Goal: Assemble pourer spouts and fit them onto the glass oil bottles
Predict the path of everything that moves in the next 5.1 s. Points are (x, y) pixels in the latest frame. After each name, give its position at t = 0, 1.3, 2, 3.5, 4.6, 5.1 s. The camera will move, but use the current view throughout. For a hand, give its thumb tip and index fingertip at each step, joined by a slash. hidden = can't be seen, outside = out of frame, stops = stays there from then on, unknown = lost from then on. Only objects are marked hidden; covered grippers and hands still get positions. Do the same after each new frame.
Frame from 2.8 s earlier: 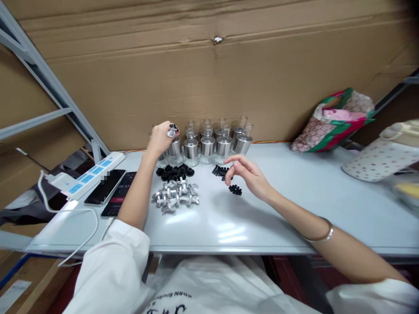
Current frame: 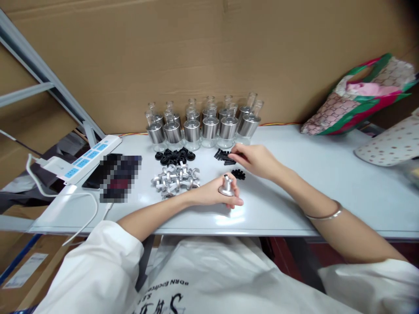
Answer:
silver pourer spout: (227, 187) (223, 172) (221, 169) (220, 168) (218, 168) (221, 169)
left hand: (246, 205)/(233, 190) (237, 177)/(235, 184) (222, 180)/(227, 180) (226, 166)/(227, 174) (220, 162)/(227, 171) (223, 162)/(234, 173)
right hand: (231, 155)/(233, 160) (238, 155)/(239, 158) (230, 165)/(223, 163) (243, 156)/(242, 159) (247, 169)/(241, 171) (246, 179)/(237, 173)

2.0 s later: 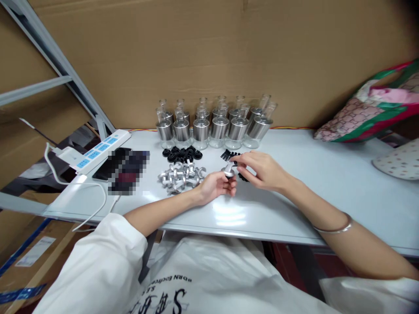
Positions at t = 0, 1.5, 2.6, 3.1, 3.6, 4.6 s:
left hand: (229, 180)/(235, 181) (235, 167)/(234, 175) (228, 162)/(235, 172) (231, 163)/(241, 175) (228, 164)/(233, 173) (227, 162)/(230, 170)
right hand: (239, 166)/(232, 164) (252, 158)/(250, 161) (255, 171)/(249, 173) (253, 181)/(244, 175) stops

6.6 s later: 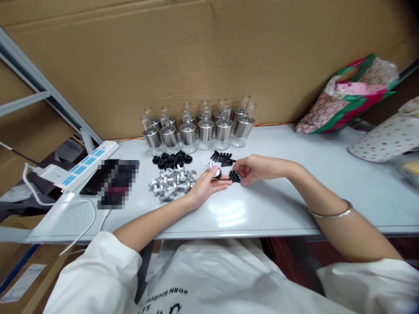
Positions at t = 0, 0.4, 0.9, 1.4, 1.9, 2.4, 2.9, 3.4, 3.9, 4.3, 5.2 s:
silver pourer spout: (215, 170) (216, 170) (216, 170) (216, 170) (216, 171) (217, 172) (217, 172) (218, 171) (220, 173) (219, 178) (219, 180)
black ribbed stopper: (219, 175) (219, 176) (219, 175) (220, 176) (219, 176) (219, 176) (220, 176) (220, 176) (222, 181) (217, 187) (216, 187)
left hand: (218, 165)/(220, 173) (217, 166)/(220, 173) (218, 166)/(222, 173) (218, 166)/(222, 173) (218, 166)/(222, 174) (219, 166)/(222, 174) (219, 167)/(221, 173) (220, 167)/(222, 175) (227, 169)/(227, 181) (229, 177)/(218, 192) (208, 163)/(218, 189)
right hand: (242, 184)/(236, 176) (241, 185)/(232, 176) (242, 183)/(231, 176) (240, 184)/(231, 176) (230, 190)/(230, 176) (228, 184)/(231, 178) (238, 186)/(232, 176) (235, 183)/(232, 173) (232, 161)/(230, 160) (226, 171)/(215, 171) (224, 176)/(219, 167)

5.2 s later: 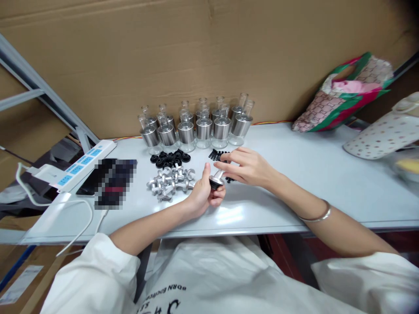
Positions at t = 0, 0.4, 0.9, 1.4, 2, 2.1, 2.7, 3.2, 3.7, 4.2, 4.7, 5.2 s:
silver pourer spout: (217, 178) (214, 169) (216, 171) (216, 173) (217, 172) (222, 177) (224, 153) (215, 169) stops
black ribbed stopper: (214, 185) (212, 175) hidden hidden hidden (217, 177) (154, 124) (157, 152) (158, 156) (157, 156) (157, 152) (156, 152)
left hand: (206, 161)/(216, 187) (209, 159)/(219, 178) (211, 157)/(212, 178) (212, 157)/(205, 180) (213, 159)/(213, 180) (220, 170)/(211, 182) (158, 135)/(155, 127) (156, 154)/(161, 147) (159, 158)/(161, 159) (154, 158)/(154, 157) (154, 149)/(156, 148) (152, 151)/(155, 146)
right hand: (222, 174)/(217, 165) (226, 167)/(221, 166) (220, 174)/(222, 170) (226, 176)/(223, 168) (222, 174)/(222, 171) (228, 176)/(228, 178) (230, 153)/(227, 166) (221, 167)/(216, 173) stops

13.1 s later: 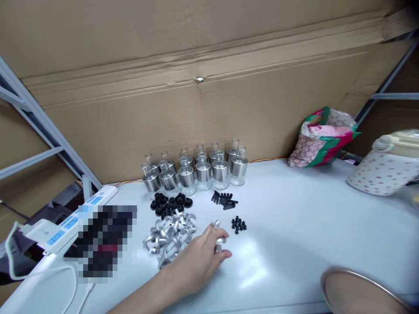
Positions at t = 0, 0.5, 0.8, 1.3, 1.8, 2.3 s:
small black spout cap: hidden hidden hidden (235, 219) (227, 210) (222, 224)
left hand: (223, 251)/(226, 240) (231, 259)/(230, 249) (225, 250)/(227, 243) (225, 250)/(228, 242) (223, 250)/(224, 241) (218, 247)/(214, 243)

